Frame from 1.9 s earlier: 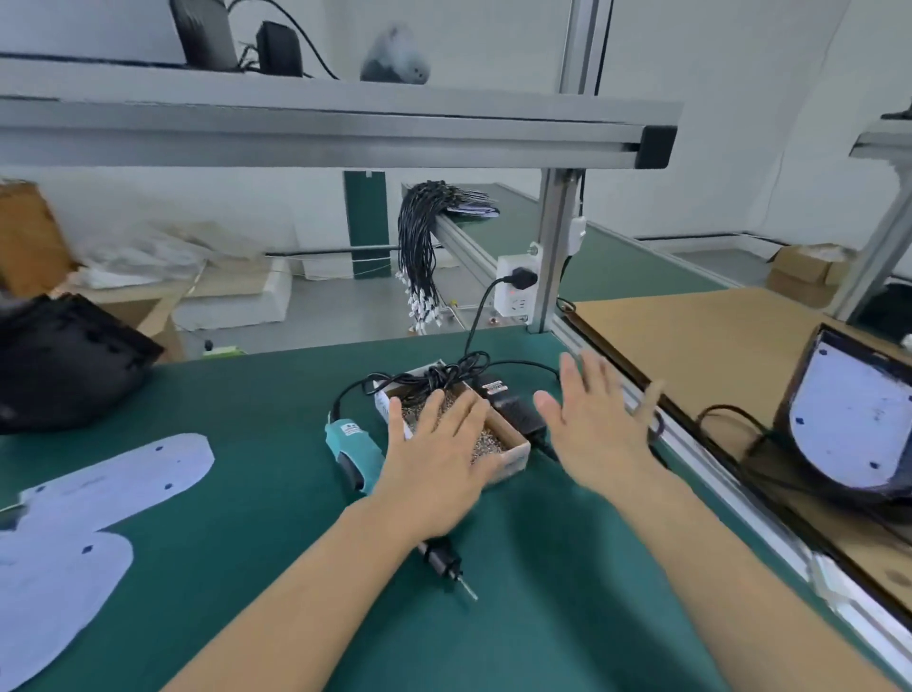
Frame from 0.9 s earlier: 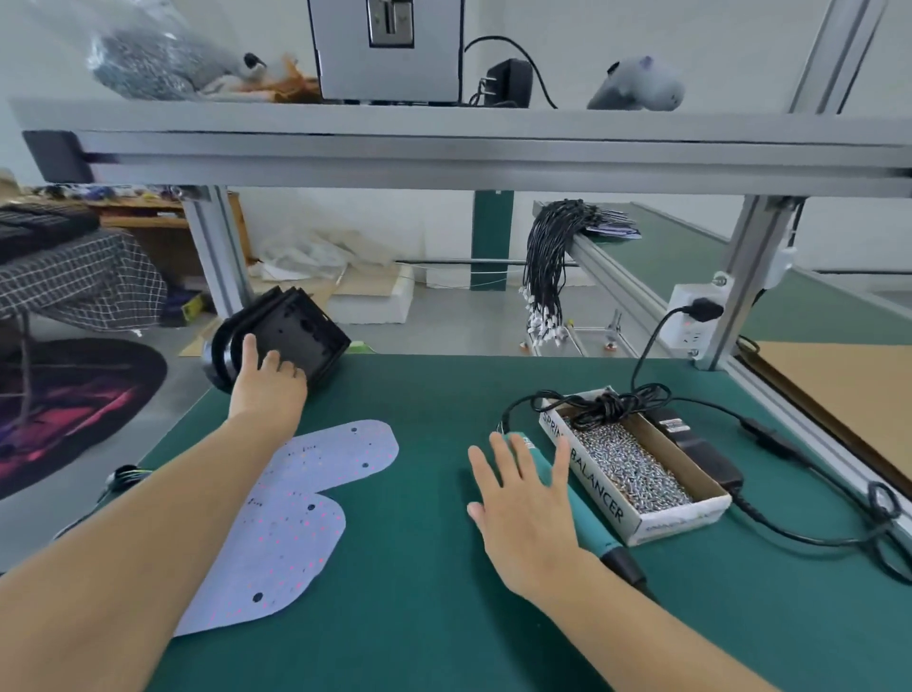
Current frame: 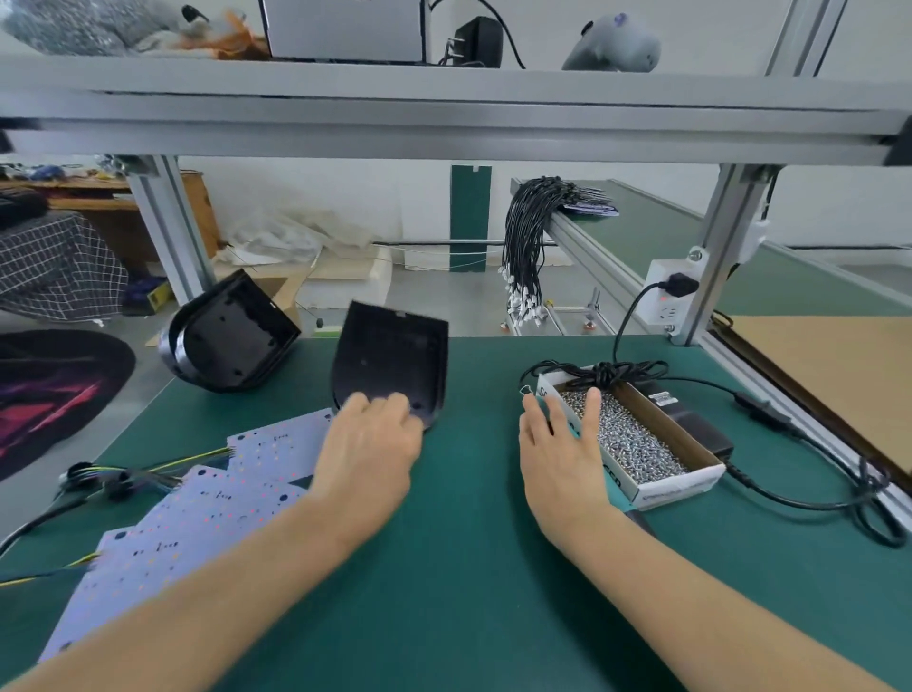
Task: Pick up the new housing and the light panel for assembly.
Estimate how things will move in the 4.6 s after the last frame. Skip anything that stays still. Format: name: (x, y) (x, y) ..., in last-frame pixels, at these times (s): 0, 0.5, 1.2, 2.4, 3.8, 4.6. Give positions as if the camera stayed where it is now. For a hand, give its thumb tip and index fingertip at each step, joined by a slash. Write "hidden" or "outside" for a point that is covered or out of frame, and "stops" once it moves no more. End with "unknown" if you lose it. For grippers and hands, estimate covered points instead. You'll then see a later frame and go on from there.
black plastic lamp housing: (390, 364) (434, 495) (461, 525) (458, 515) (440, 517) (398, 434)
white LED light panel with cable: (157, 568) (157, 568) (177, 570) (554, 510) (602, 473) (602, 473)
left hand: (369, 480)/(390, 464) (511, 688)/(486, 641) (97, 542)/(120, 537) (263, 304)/(292, 252) (402, 511)/(405, 507) (374, 434)/(371, 416)
right hand: (534, 456)/(526, 397) (476, 468)/(463, 433) (381, 485)/(357, 453) (542, 427)/(535, 416) (493, 338)/(492, 348) (528, 374)/(541, 405)

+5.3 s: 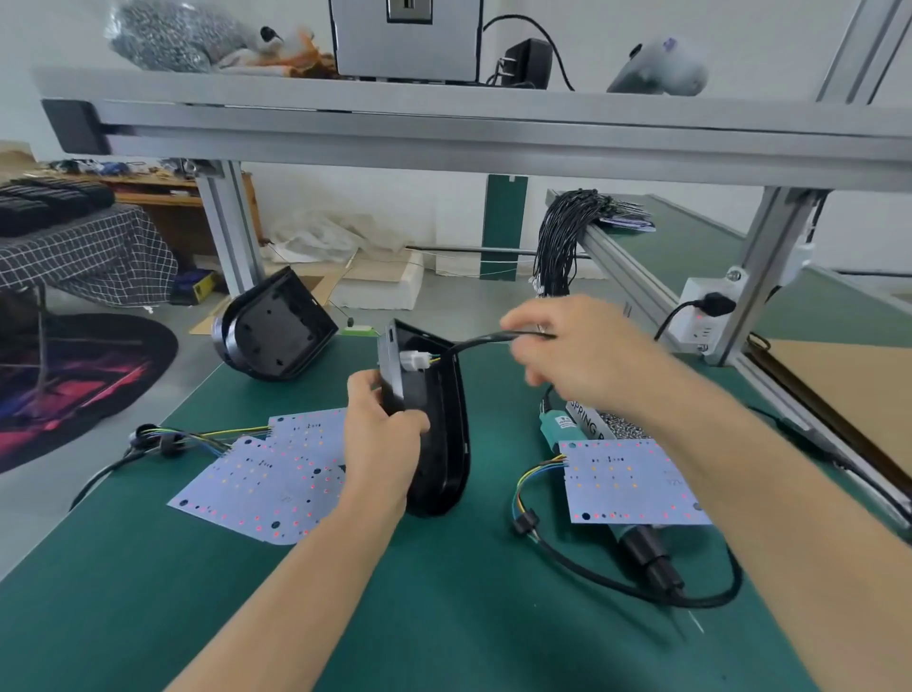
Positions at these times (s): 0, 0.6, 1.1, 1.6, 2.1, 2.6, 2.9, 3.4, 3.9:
black plastic lamp housing: (430, 417) (468, 417) (426, 413) (500, 409) (429, 405) (414, 412) (410, 413) (477, 435) (447, 479)
white LED light panel with cable: (634, 482) (634, 482) (634, 482) (634, 482) (634, 482) (586, 419) (570, 434) (585, 474) (570, 469)
left hand: (419, 424)/(403, 379) (445, 429)/(441, 342) (401, 424)/(381, 366) (478, 420)/(474, 338) (399, 426)/(367, 369) (380, 427)/(356, 346) (369, 423)/(356, 362) (464, 435)/(459, 356) (436, 461)/(456, 409)
right hand: (512, 341)/(506, 351) (480, 343)/(483, 361) (544, 490)/(561, 398) (476, 360)/(495, 349) (436, 558)/(473, 505) (562, 431)/(544, 420) (575, 398)/(599, 431) (470, 358)/(500, 352) (480, 389)/(466, 355)

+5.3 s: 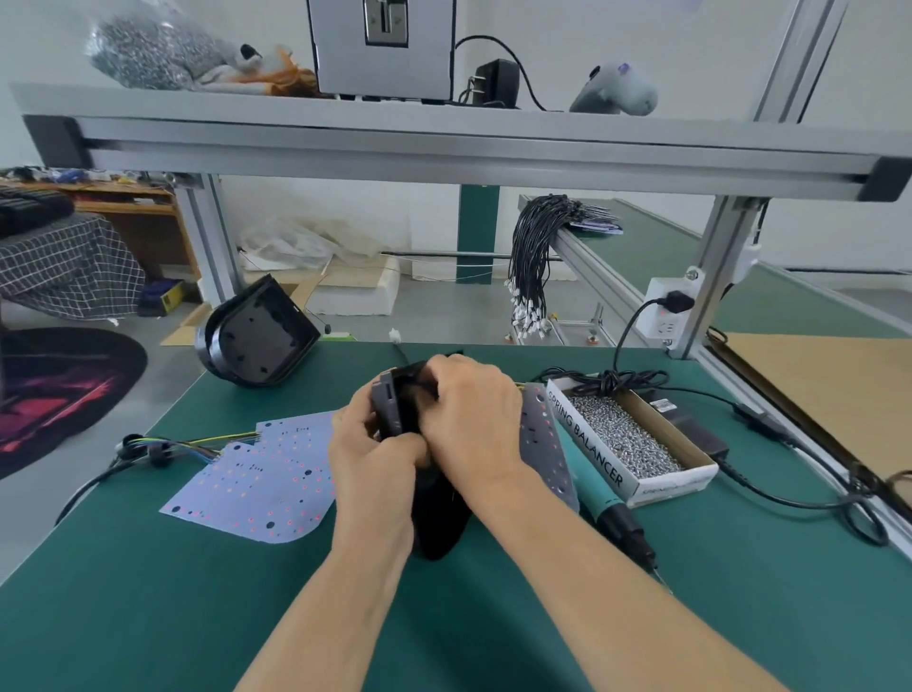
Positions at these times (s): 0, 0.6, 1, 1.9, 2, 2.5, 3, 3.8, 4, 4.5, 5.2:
black plastic lamp housing: (430, 457) (436, 454) (435, 453) (439, 450) (420, 439) (484, 474) (471, 487) (450, 512) (475, 498) (481, 506) (474, 499)
white LED light panel with cable: (542, 447) (552, 437) (547, 415) (525, 465) (498, 436) (468, 564) (467, 528) (536, 500) (494, 487) (491, 518) (492, 510)
left hand: (423, 457)/(422, 392) (430, 458)/(437, 391) (426, 457)/(444, 385) (416, 440)/(421, 388) (398, 419)/(397, 379) (455, 445)/(464, 413) (438, 458)/(437, 436) (413, 420)/(428, 431) (425, 419)/(454, 425) (419, 409)/(468, 429) (462, 434)/(466, 424)
right hand: (419, 383)/(423, 380) (438, 416)/(440, 405) (445, 418)/(408, 372) (447, 413)/(418, 385) (497, 346)/(477, 331) (468, 402)/(463, 420) (551, 345)/(549, 343) (564, 441)/(585, 469) (537, 453)/(508, 458) (515, 462)/(528, 460) (506, 468)/(545, 471)

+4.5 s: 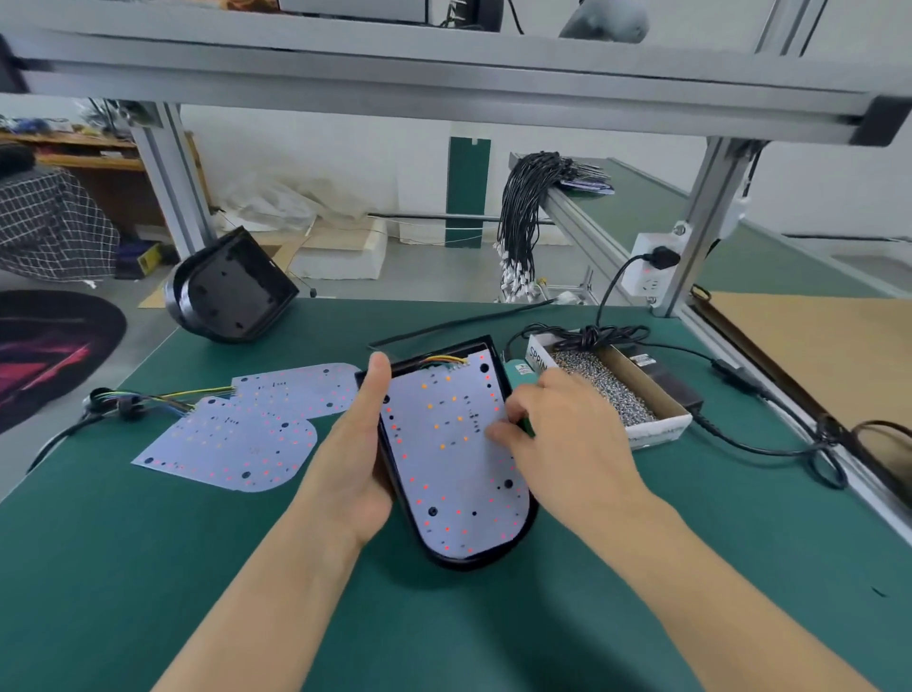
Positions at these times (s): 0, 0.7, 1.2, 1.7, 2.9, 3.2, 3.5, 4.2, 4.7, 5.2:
black plastic lamp housing: (453, 451) (447, 445) (452, 462) (459, 458) (457, 482) (475, 480) (463, 477) (473, 487) (465, 496) (471, 481)
white LED light panel with cable: (455, 454) (447, 448) (453, 464) (460, 459) (460, 478) (475, 477) (464, 473) (474, 483) (469, 494) (474, 478)
left hand: (389, 354)/(442, 377) (435, 381)/(442, 373) (434, 387)/(439, 381) (419, 375)/(424, 372) (454, 436)/(462, 380) (468, 433)/(484, 381) (450, 436)/(465, 371) (456, 448)/(473, 369) (446, 456)/(478, 369) (455, 440)/(480, 350)
right hand: (488, 409)/(502, 407) (480, 416)/(519, 418) (481, 417)/(475, 406) (489, 380)/(483, 403) (453, 338)/(445, 367) (445, 330)/(467, 360) (463, 338)/(464, 364) (454, 365)/(438, 373) (462, 342)/(465, 370) (462, 332)/(461, 353)

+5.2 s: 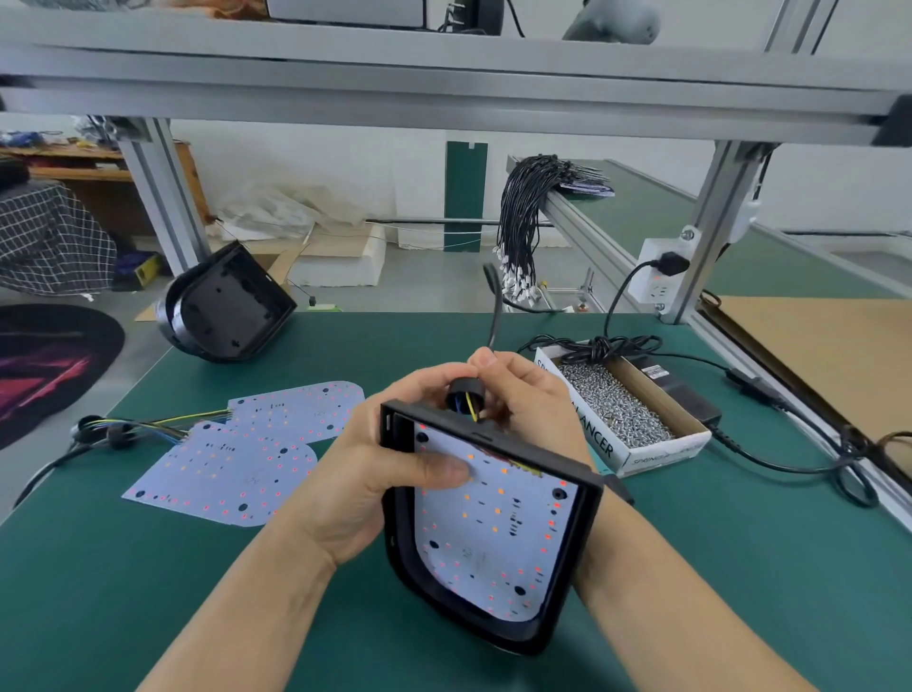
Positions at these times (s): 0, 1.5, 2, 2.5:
black plastic lamp housing: (486, 525) (481, 499) (493, 496) (479, 493)
white LED light panel with cable: (489, 522) (480, 509) (490, 504) (475, 499)
left hand: (467, 480)/(491, 378) (455, 478)/(454, 412) (461, 473)/(458, 408) (451, 471)/(454, 393)
right hand: (470, 354)/(469, 378) (493, 418)/(460, 402) (504, 399)/(464, 419) (462, 415)/(445, 413)

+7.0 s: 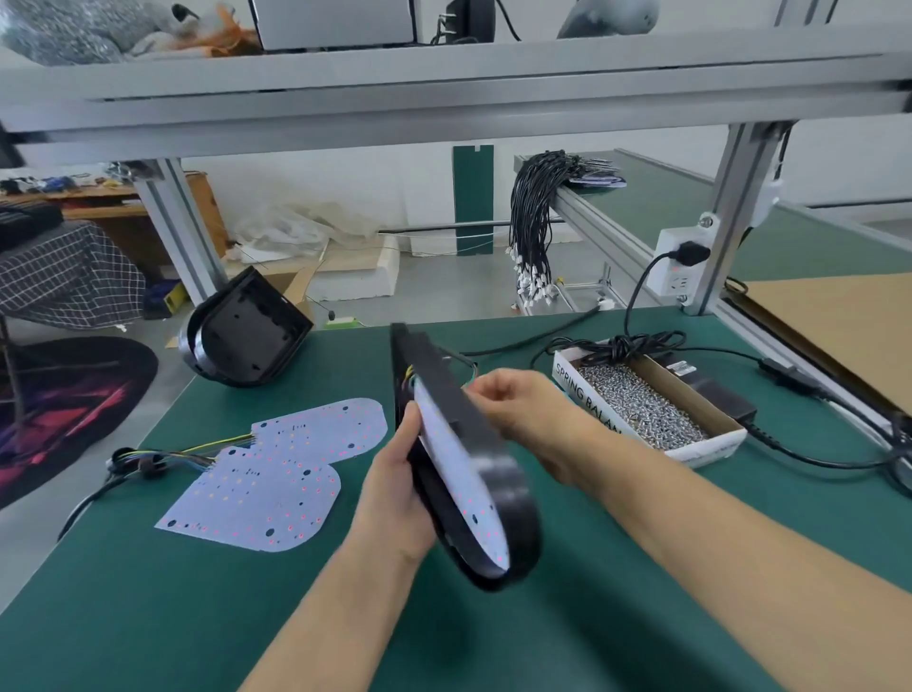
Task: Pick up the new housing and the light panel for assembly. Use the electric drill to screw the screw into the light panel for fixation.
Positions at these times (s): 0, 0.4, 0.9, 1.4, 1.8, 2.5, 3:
black plastic lamp housing: (465, 457) (490, 521) (481, 507) (478, 502) (474, 512) (442, 498) (442, 498)
white LED light panel with cable: (457, 471) (491, 527) (483, 512) (479, 508) (475, 517) (445, 493) (445, 493)
teal electric screwdriver: hidden (589, 457) (589, 457) (586, 450) (742, 270) (886, 295) (906, 289)
left hand: (424, 418)/(458, 423) (444, 447)/(450, 446) (442, 445)/(438, 443) (424, 458)/(394, 446) (433, 442)/(415, 394) (642, 418)/(646, 427) (616, 376)/(612, 364)
right hand: (449, 400)/(457, 404) (507, 443)/(497, 438) (561, 423)/(572, 426) (575, 473)/(601, 468) (680, 288)/(688, 281) (774, 320)/(810, 321) (802, 289)/(832, 306)

